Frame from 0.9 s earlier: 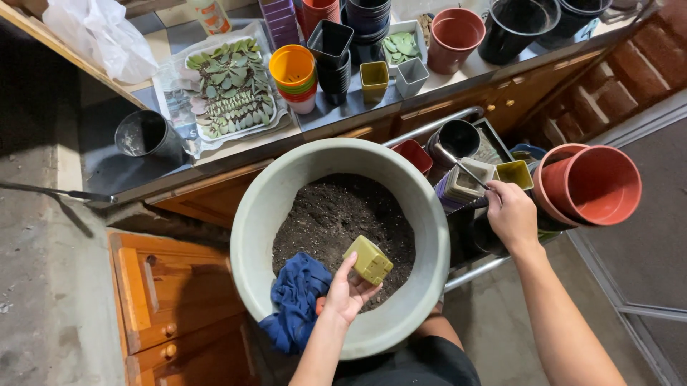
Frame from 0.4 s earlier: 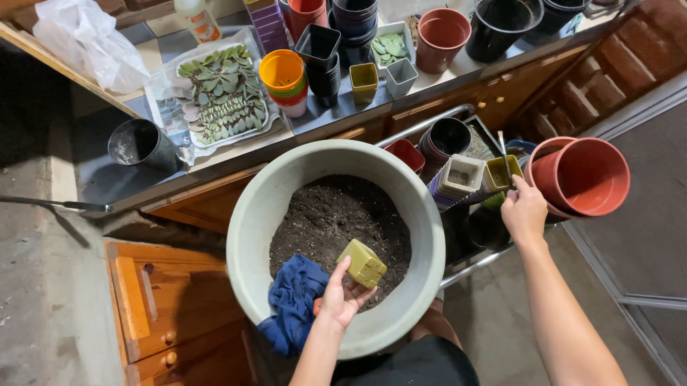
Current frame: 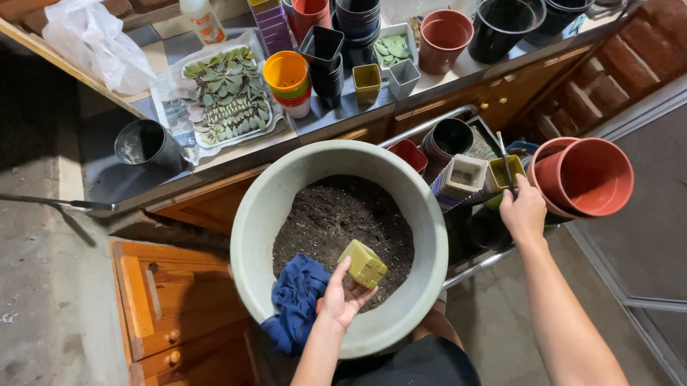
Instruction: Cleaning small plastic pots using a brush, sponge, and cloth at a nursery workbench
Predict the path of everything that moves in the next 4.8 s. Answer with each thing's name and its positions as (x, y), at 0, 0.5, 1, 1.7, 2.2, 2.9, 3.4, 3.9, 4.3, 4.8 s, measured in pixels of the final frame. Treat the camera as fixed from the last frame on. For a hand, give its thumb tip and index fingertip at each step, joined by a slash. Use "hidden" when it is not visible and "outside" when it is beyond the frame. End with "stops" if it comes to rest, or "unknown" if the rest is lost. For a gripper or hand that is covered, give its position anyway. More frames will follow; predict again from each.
olive-yellow square plastic pot: (363, 264) (358, 263) (370, 259) (382, 259) (347, 284) (346, 297) (344, 294) (221, 349) (255, 348) (271, 355)
blue cloth: (294, 302) (294, 302) (294, 302) (294, 302) (294, 302) (294, 302) (294, 302) (297, 306) (284, 313) (285, 310)
left hand: (348, 261)/(355, 263) (344, 261)/(352, 262) (357, 263)/(362, 256) (317, 302)/(314, 298) (339, 324)/(335, 293) (355, 315)/(325, 280) (353, 325)/(318, 281) (237, 352)/(202, 346) (276, 363)/(241, 342) (282, 371)/(255, 336)
right hand: (508, 192)/(517, 174) (502, 191)/(515, 173) (416, 272)/(432, 227) (391, 283)/(380, 255) (356, 310)/(361, 268) (343, 335)/(358, 266) (352, 322)/(361, 269) (320, 348)/(325, 341) (299, 355)/(303, 350) (285, 335)/(268, 310)

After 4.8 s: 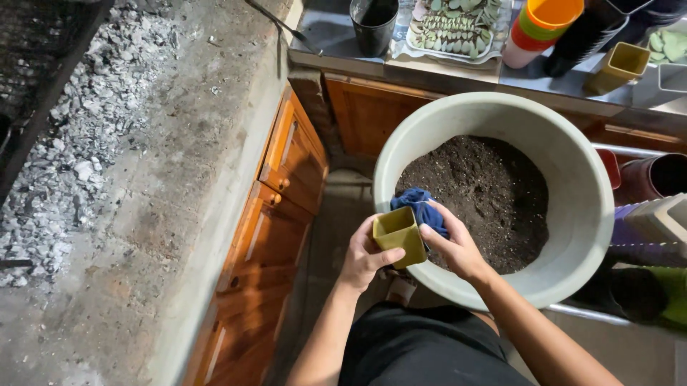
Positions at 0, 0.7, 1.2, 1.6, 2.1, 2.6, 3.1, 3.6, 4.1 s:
olive-yellow square plastic pot: (399, 236) (404, 228) (416, 218) (417, 224) (409, 217) (417, 219) (412, 211) (412, 216) (414, 207)
blue cloth: (422, 213) (435, 217) (438, 223) (444, 225) (438, 228) (444, 224) (438, 225) (441, 224) (440, 218)
left hand: (406, 252)/(391, 214) (419, 244)/(397, 208) (430, 243)/(389, 210) (431, 249)/(406, 205) (421, 236)/(382, 207) (426, 250)/(405, 205) (415, 233)/(389, 212) (427, 250)/(405, 206) (428, 230)/(395, 201)
right hand: (420, 229)/(415, 202) (440, 228)/(434, 212) (405, 244)/(434, 196) (410, 245)/(426, 195) (413, 243)/(439, 202) (420, 241)/(434, 193) (408, 240)/(436, 197) (415, 236)/(426, 196) (418, 232)/(441, 192)

